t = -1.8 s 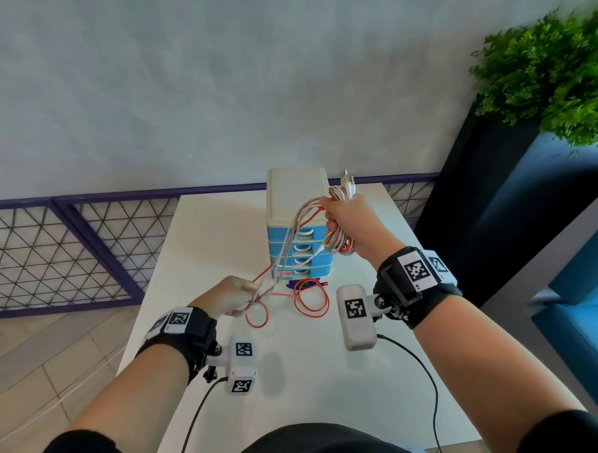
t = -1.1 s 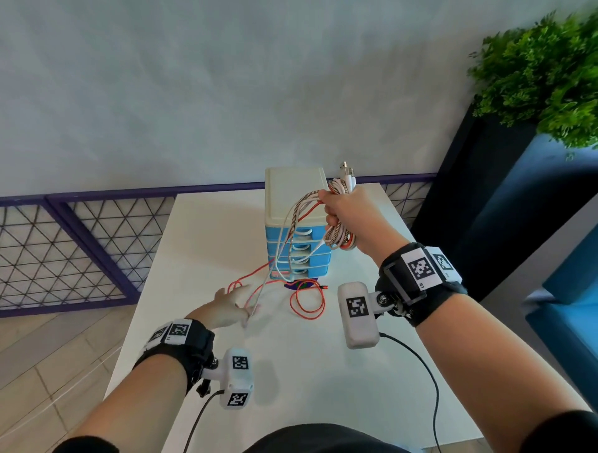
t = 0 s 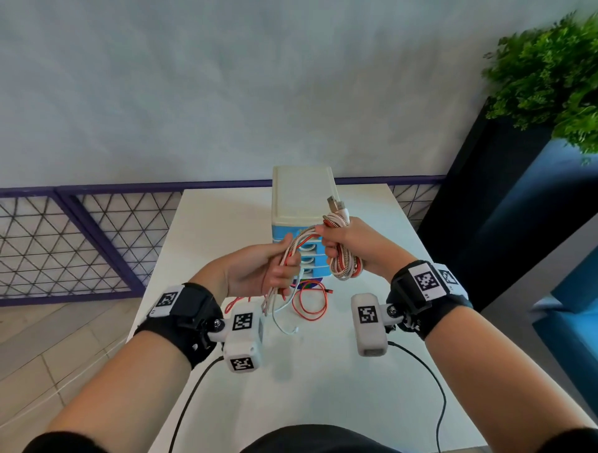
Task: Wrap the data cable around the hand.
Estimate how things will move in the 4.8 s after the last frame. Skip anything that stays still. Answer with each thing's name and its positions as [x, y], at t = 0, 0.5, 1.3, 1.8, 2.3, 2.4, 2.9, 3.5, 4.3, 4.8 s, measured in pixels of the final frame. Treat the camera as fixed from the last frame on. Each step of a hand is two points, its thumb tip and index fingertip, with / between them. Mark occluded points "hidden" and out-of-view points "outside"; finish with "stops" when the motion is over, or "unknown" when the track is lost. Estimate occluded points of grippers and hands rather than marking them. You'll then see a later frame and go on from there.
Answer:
bundle of white and red data cables: [340, 252] [326, 249] [333, 239] [332, 242] [354, 238] [355, 238] [366, 239] [326, 269] [340, 273] [351, 268]
left hand: [294, 234]/[292, 261] [316, 230]/[316, 250] [324, 243]/[317, 258] [341, 257]/[339, 301] [330, 295]/[322, 309] [326, 289]/[317, 307] [297, 283]/[296, 292] [311, 267]/[296, 250] [301, 258]/[304, 263] [275, 231]/[282, 231]
right hand: [313, 229]/[325, 236] [321, 200]/[300, 251] [315, 215]/[311, 227] [323, 208]/[324, 225] [343, 201]/[353, 217] [344, 200]/[353, 216] [351, 205]/[359, 218] [300, 245]/[304, 255] [312, 253]/[315, 260] [328, 258]/[333, 256]

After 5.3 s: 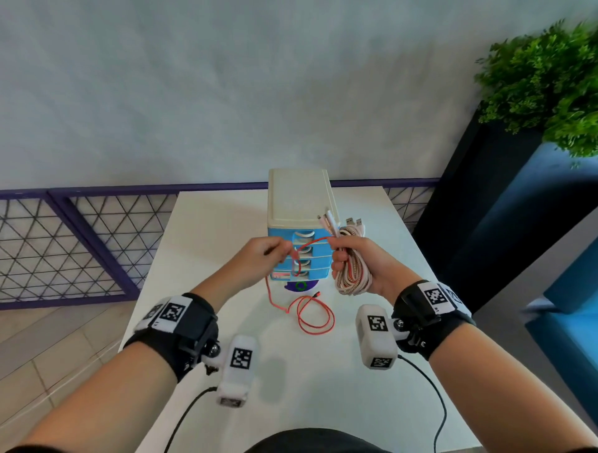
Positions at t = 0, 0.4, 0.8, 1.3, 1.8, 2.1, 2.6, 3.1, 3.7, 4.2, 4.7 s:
bundle of white and red data cables: [351, 263] [347, 255] [348, 254] [331, 263] [338, 247] [356, 236] [338, 271] [346, 261] [341, 253] [350, 265] [355, 258]
left hand: [291, 243]/[298, 259] [279, 257]/[278, 275] [291, 241]/[296, 267] [333, 255]/[336, 265] [325, 242]/[321, 264] [303, 297]/[309, 311] [321, 261]/[304, 245] [302, 250]/[312, 247] [324, 254]/[323, 268] [313, 278]/[317, 279] [290, 247]/[288, 271]
right hand: [326, 242]/[326, 243] [329, 232]/[334, 238] [327, 234]/[333, 237] [322, 217]/[308, 257] [322, 227]/[324, 231] [344, 216]/[346, 218] [315, 255]/[305, 256] [326, 233]/[329, 247] [329, 241]/[328, 237] [331, 254]/[327, 253] [335, 245]/[338, 247]

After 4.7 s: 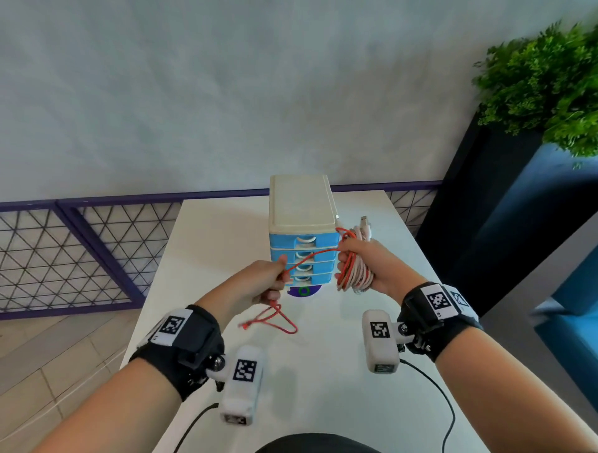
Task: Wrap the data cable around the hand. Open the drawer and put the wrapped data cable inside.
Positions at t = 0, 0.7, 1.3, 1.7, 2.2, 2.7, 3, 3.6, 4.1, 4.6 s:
bundle of white and red data cables: [355, 262] [342, 264] [340, 271] [340, 276] [339, 265] [360, 249] [340, 269] [335, 263] [331, 275] [325, 307]
left hand: [291, 252]/[289, 276] [325, 258]/[319, 279] [311, 279]/[309, 280] [311, 262]/[298, 273] [326, 262]/[326, 275] [303, 292]/[296, 308] [304, 272]/[303, 276] [303, 253]/[315, 263] [296, 265]/[299, 260] [305, 288]/[307, 274]
right hand: [336, 250]/[338, 252] [328, 252]/[329, 252] [323, 259]/[318, 263] [317, 266]/[318, 267] [322, 232]/[309, 250] [347, 236]/[349, 237] [324, 253]/[314, 257] [317, 242]/[312, 241] [314, 275]/[315, 275] [301, 309]/[304, 303]

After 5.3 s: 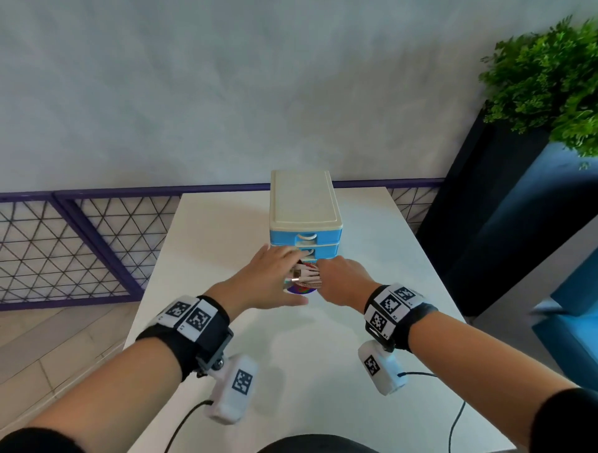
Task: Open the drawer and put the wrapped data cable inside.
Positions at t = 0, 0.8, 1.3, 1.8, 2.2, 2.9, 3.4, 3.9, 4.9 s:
bundle of white and red data cables: [311, 276] [304, 251] [332, 240] [305, 247] [299, 243] [305, 251] [306, 247] [306, 244] [305, 237]
blue plastic drawer with white handle: [306, 238] [306, 237] [308, 259] [303, 272] [303, 272] [303, 272] [302, 274] [300, 263] [304, 245]
left hand: [308, 298]/[308, 259] [289, 223]/[294, 225] [290, 266]/[294, 225] [293, 263]/[296, 221] [294, 240]/[300, 231] [295, 242]/[303, 235] [307, 283]/[296, 222] [305, 268]/[291, 235] [304, 248]/[293, 224]
right hand: [319, 280]/[318, 272] [310, 262]/[308, 250] [336, 256]/[337, 248] [319, 254]/[323, 248] [290, 254]/[304, 244] [317, 259]/[310, 237] [311, 252]/[321, 247] [314, 243]/[321, 244] [324, 226]/[318, 232]

